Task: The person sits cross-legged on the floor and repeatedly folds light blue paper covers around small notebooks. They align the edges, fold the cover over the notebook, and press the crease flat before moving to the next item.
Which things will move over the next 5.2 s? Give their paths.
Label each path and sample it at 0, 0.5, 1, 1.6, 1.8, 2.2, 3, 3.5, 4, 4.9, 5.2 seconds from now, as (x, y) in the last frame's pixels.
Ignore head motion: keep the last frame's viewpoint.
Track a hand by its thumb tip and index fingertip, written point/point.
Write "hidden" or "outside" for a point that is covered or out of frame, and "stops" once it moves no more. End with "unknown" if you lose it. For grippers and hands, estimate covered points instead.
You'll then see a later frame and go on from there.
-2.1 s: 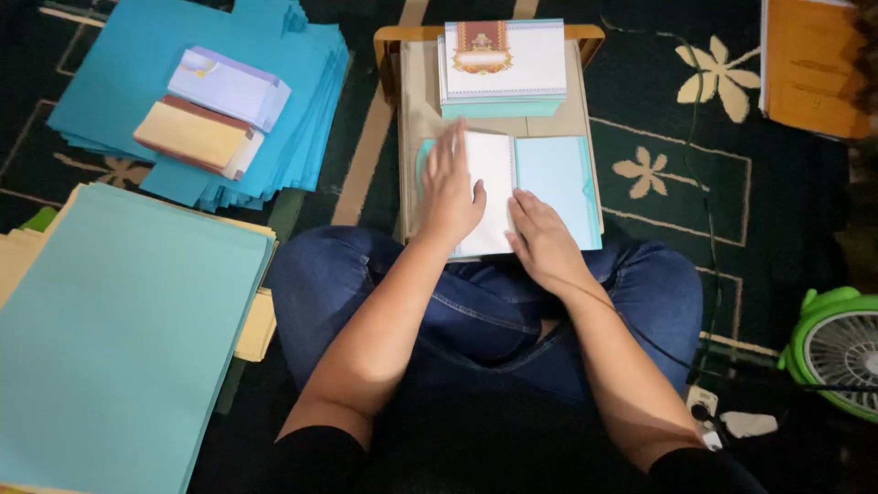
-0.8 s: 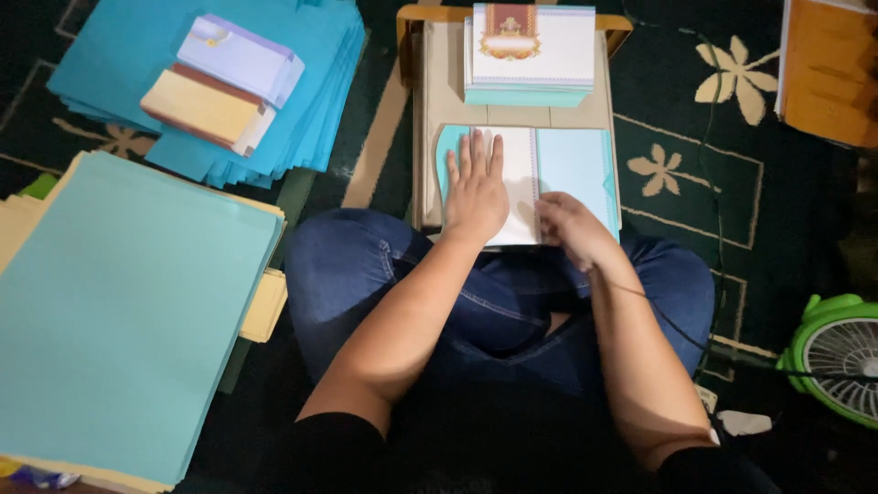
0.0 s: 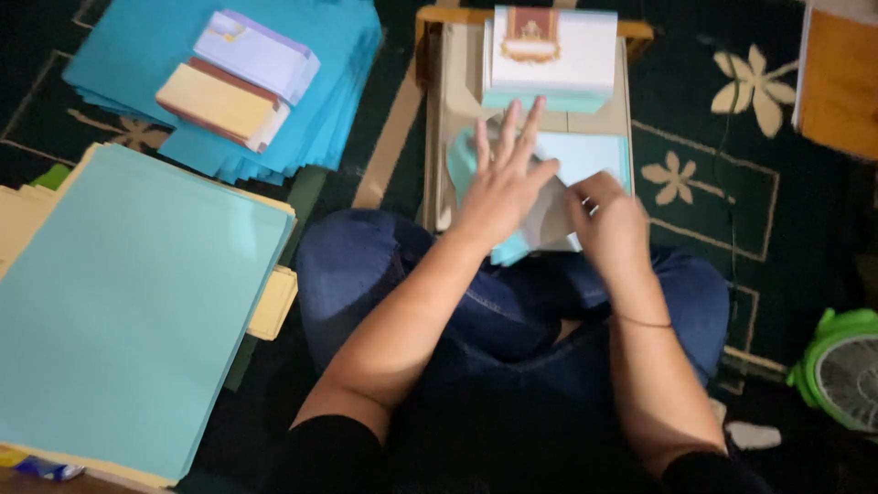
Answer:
white and teal folding card: (519, 192) (547, 154) (518, 190) (508, 199) (509, 202) (512, 196) (519, 201) (522, 198) (506, 200) (502, 199) (511, 185)
left hand: (542, 178)/(562, 160) (527, 161)/(518, 140) (525, 179)/(537, 148) (522, 183)/(516, 156) (518, 188)/(517, 156) (521, 193)/(537, 185) (519, 185)/(545, 166) (527, 179)/(528, 186) (517, 181)/(518, 161) (516, 257)/(527, 207) (524, 224)/(525, 221)
right hand: (567, 192)/(569, 191) (576, 186)/(590, 169) (556, 218)/(562, 189) (535, 176)/(521, 142) (550, 240)/(537, 202) (594, 186)/(573, 183) (547, 238)/(552, 209) (590, 205)/(587, 190) (539, 217)/(535, 204) (552, 243)/(539, 208) (597, 212)/(582, 187)

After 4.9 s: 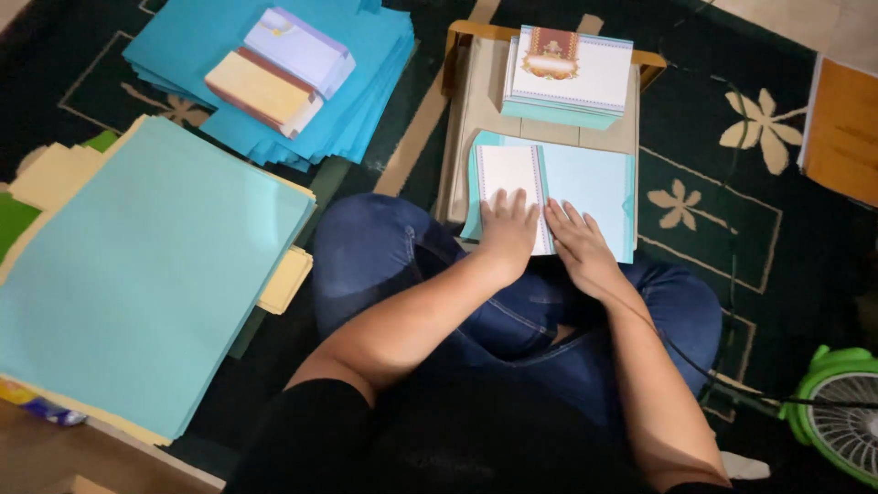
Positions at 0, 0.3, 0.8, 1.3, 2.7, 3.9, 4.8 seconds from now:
white and teal folding card: (512, 196) (522, 183) (608, 51) (571, 66) (572, 75) stops
white and teal folding card: hidden hidden (552, 196) (552, 196) (566, 190) stops
left hand: (519, 253)/(534, 207) (530, 222)/(531, 219) (548, 50)/outside (527, 88)/(508, 61) (599, 244)/(592, 224) (582, 186)/(585, 186) (585, 179)/(579, 188)
right hand: (554, 242)/(545, 208) (599, 215)/(587, 193) (651, 65)/(667, 53) (602, 84)/(614, 62) (628, 224)/(643, 222) (701, 204)/(657, 195) (580, 218)/(584, 188)

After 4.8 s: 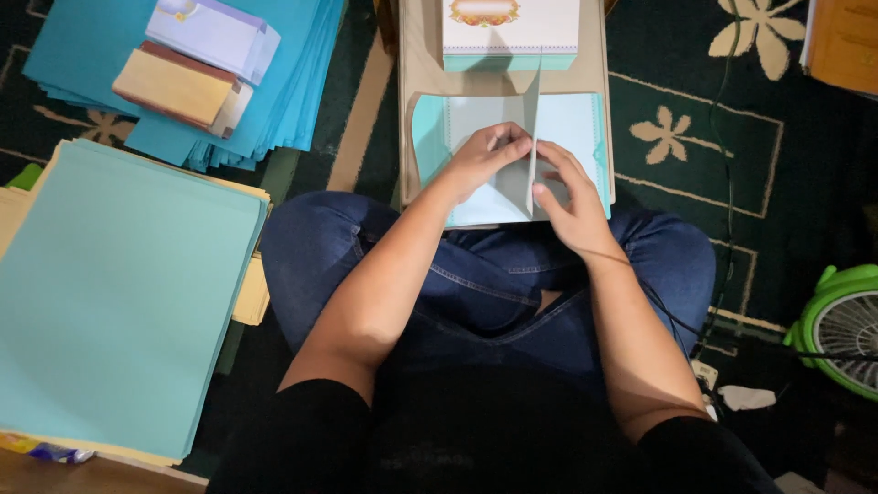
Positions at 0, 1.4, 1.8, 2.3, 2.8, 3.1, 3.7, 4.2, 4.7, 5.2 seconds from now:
white and teal folding card: (521, 154) (487, 158) (481, 158) (486, 152) (523, 95) (501, 151) (493, 157) (490, 158) (500, 150) (484, 153)
left hand: (533, 139)/(531, 147) (488, 152)/(499, 118) (481, 148)/(496, 117) (483, 141)/(489, 89) (481, 104)/(471, 106) (474, 131)/(452, 61) (509, 148)/(513, 116) (500, 142)/(502, 111) (515, 154)/(534, 151) (511, 136)/(513, 141)
right hand: (535, 184)/(536, 147) (514, 153)/(508, 118) (528, 220)/(518, 182) (518, 183)/(548, 155) (571, 148)/(611, 107) (547, 161)/(547, 143) (527, 158)/(515, 126) (538, 217)/(522, 177) (574, 148)/(562, 138) (514, 180)/(511, 165)

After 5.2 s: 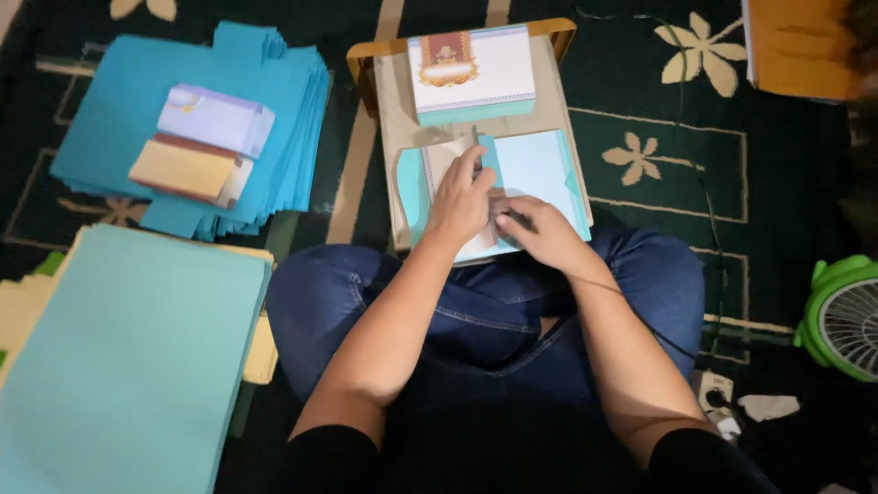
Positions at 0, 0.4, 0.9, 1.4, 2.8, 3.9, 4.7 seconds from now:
white and teal folding card: (464, 196) (466, 199) (466, 196) (465, 204) (476, 78) hidden hidden
stack of folded printed cards: (472, 75) (472, 75) (472, 75) (472, 75) (476, 82) (511, 169) (488, 172)
left hand: (485, 179)/(487, 183) (477, 182)/(468, 154) (464, 178)/(466, 162) (469, 262)/(481, 218) (433, 96)/(416, 86) (476, 182)/(437, 133) (471, 178)/(455, 161)
right hand: (492, 217)/(488, 205) (495, 190)/(482, 160) (494, 253)/(505, 212) (509, 218)/(511, 203) (511, 54)/(511, 58) (557, 179)/(614, 117) (528, 189)/(532, 124)

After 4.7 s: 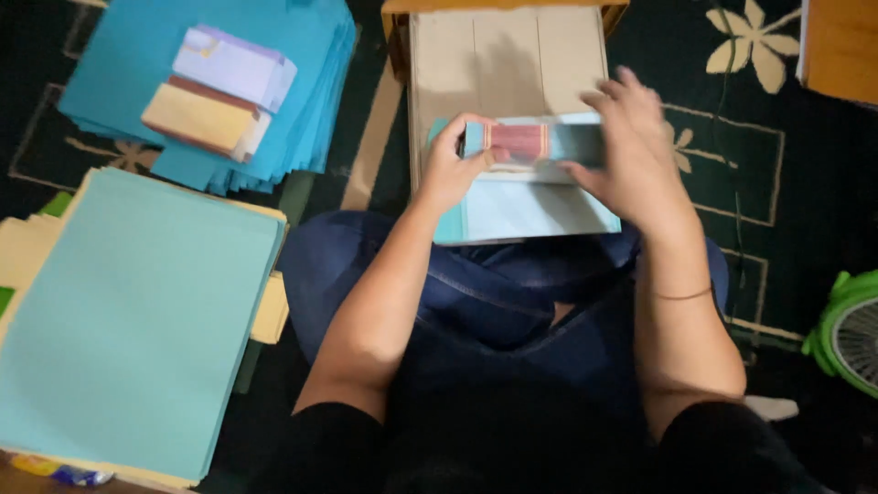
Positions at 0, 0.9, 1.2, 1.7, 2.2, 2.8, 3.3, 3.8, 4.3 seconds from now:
stack of folded printed cards: (532, 145) (544, 147) (541, 144) (558, 120) (541, 144) (521, 37) (514, 38) (526, 30) (526, 30)
left hand: (508, 151)/(493, 132) (539, 168)/(501, 117) (527, 166)/(499, 131) (489, 124)/(435, 66) (505, 162)/(472, 110) (488, 43)/(461, 44) (480, 45)/outside (523, 172)/(534, 144) (521, 169)/(525, 158)
right hand: (569, 167)/(584, 97) (534, 179)/(539, 157) (540, 171)/(552, 148) (594, 148)/(606, 119) (573, 182)/(594, 134) (559, 31)/(566, 33) (556, 12)/(563, 24) (735, 202)/(727, 206) (555, 120)/(554, 127)

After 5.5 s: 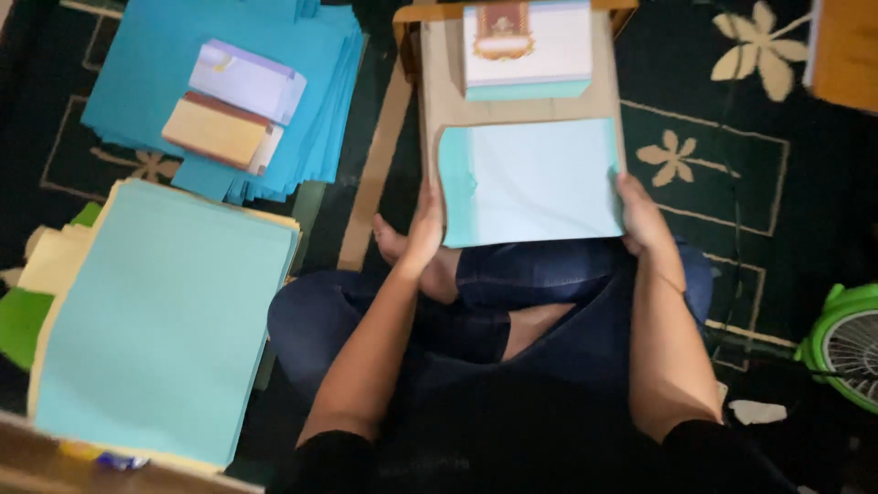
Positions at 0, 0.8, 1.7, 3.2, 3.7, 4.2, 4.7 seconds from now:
white and teal folding card: (531, 182) (538, 180) hidden (515, 167) (498, 177) (499, 177) (491, 182)
stack of unfolded light blue covers: (531, 182) (539, 179) (566, 174) (548, 168) stops
left hand: (430, 192)/(428, 174) (501, 189)/(455, 158) (472, 185)/(459, 163) (532, 182)/(530, 150) (516, 170)/(513, 135) (514, 169)/(514, 136) (507, 220)/(535, 169)
right hand: (609, 164)/(611, 165) (599, 179)/(630, 156) (635, 179)/(647, 160) (562, 187)/(535, 180) (540, 199)/(532, 170) (542, 211)/(537, 176) (582, 190)/(600, 154)

